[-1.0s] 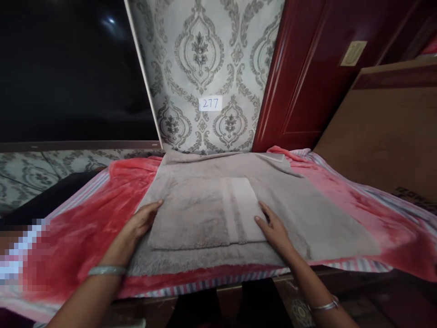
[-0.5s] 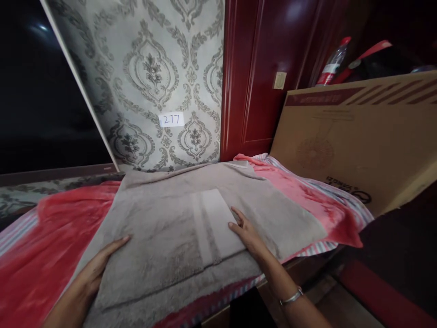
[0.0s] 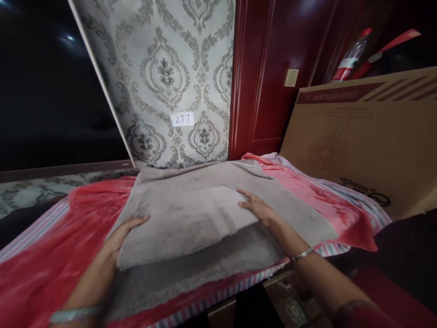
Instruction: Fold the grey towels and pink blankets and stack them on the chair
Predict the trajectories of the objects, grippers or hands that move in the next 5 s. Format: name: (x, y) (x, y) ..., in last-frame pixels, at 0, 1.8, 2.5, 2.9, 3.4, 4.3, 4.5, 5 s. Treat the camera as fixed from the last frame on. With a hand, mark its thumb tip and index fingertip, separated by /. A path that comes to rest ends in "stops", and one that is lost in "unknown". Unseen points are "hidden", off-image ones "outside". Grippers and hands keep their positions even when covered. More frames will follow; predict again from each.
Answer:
grey towel with pale stripes: (186, 223) (239, 242) outside outside outside outside outside outside
right hand: (237, 205)/(235, 190) (280, 232)/(274, 231) unknown

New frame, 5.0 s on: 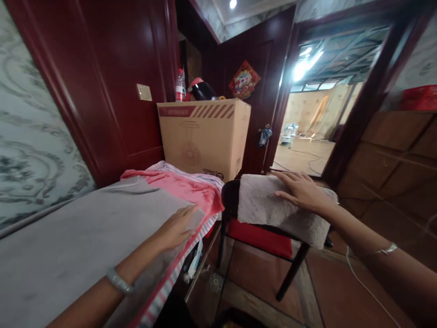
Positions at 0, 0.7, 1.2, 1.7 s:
left hand: (192, 231)/(202, 207) outside unknown
right hand: (274, 192)/(271, 172) (156, 259)/(148, 249) (156, 246)/(156, 234) (156, 244)/(155, 233)

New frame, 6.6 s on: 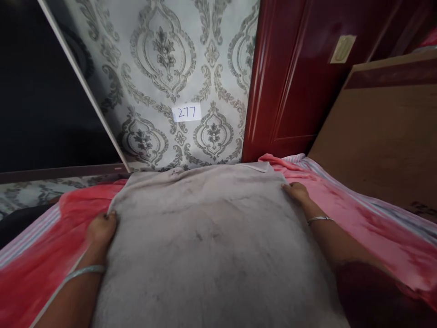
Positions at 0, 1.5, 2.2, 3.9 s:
large plain grey towel: (208, 232) (210, 230) (211, 230) outside
left hand: (115, 212)/(114, 218) (105, 215)/(106, 212) (151, 215)/(150, 215) outside
right hand: (283, 186)/(285, 191) (295, 188)/(291, 189) (257, 197)/(256, 198) (390, 159)/(389, 166)

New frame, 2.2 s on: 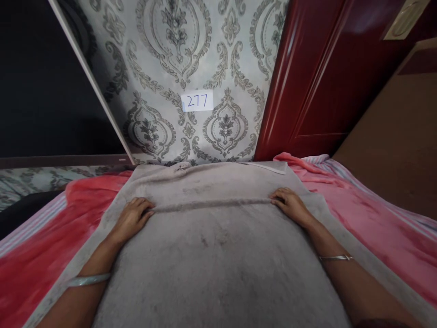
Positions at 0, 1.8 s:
large plain grey towel: (217, 232) outside
left hand: (154, 210)/(154, 210) outside
right hand: (272, 200)/(270, 201) outside

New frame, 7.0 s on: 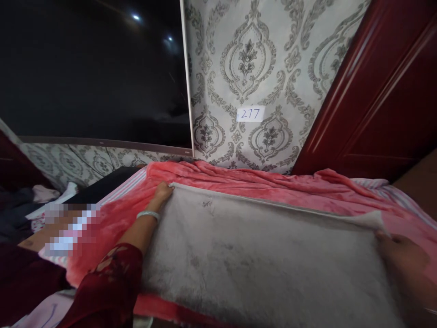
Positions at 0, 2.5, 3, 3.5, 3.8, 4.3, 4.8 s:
large plain grey towel: (266, 253) (252, 242) (252, 244) (255, 252) (254, 256) stops
right hand: (376, 229)/(377, 229) (417, 271)/(413, 281) (419, 273)/(406, 280) (419, 278)/(416, 290) (427, 282)/(430, 287) (301, 234)/(300, 218) (350, 244)/(352, 231)

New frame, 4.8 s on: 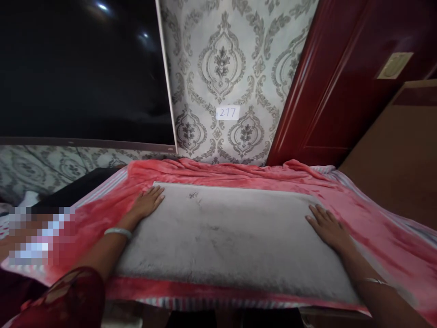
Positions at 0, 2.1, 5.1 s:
left hand: (161, 197)/(162, 189) (155, 185)/(154, 186) unknown
right hand: (308, 217)/(310, 207) (314, 194)/(319, 199) unknown

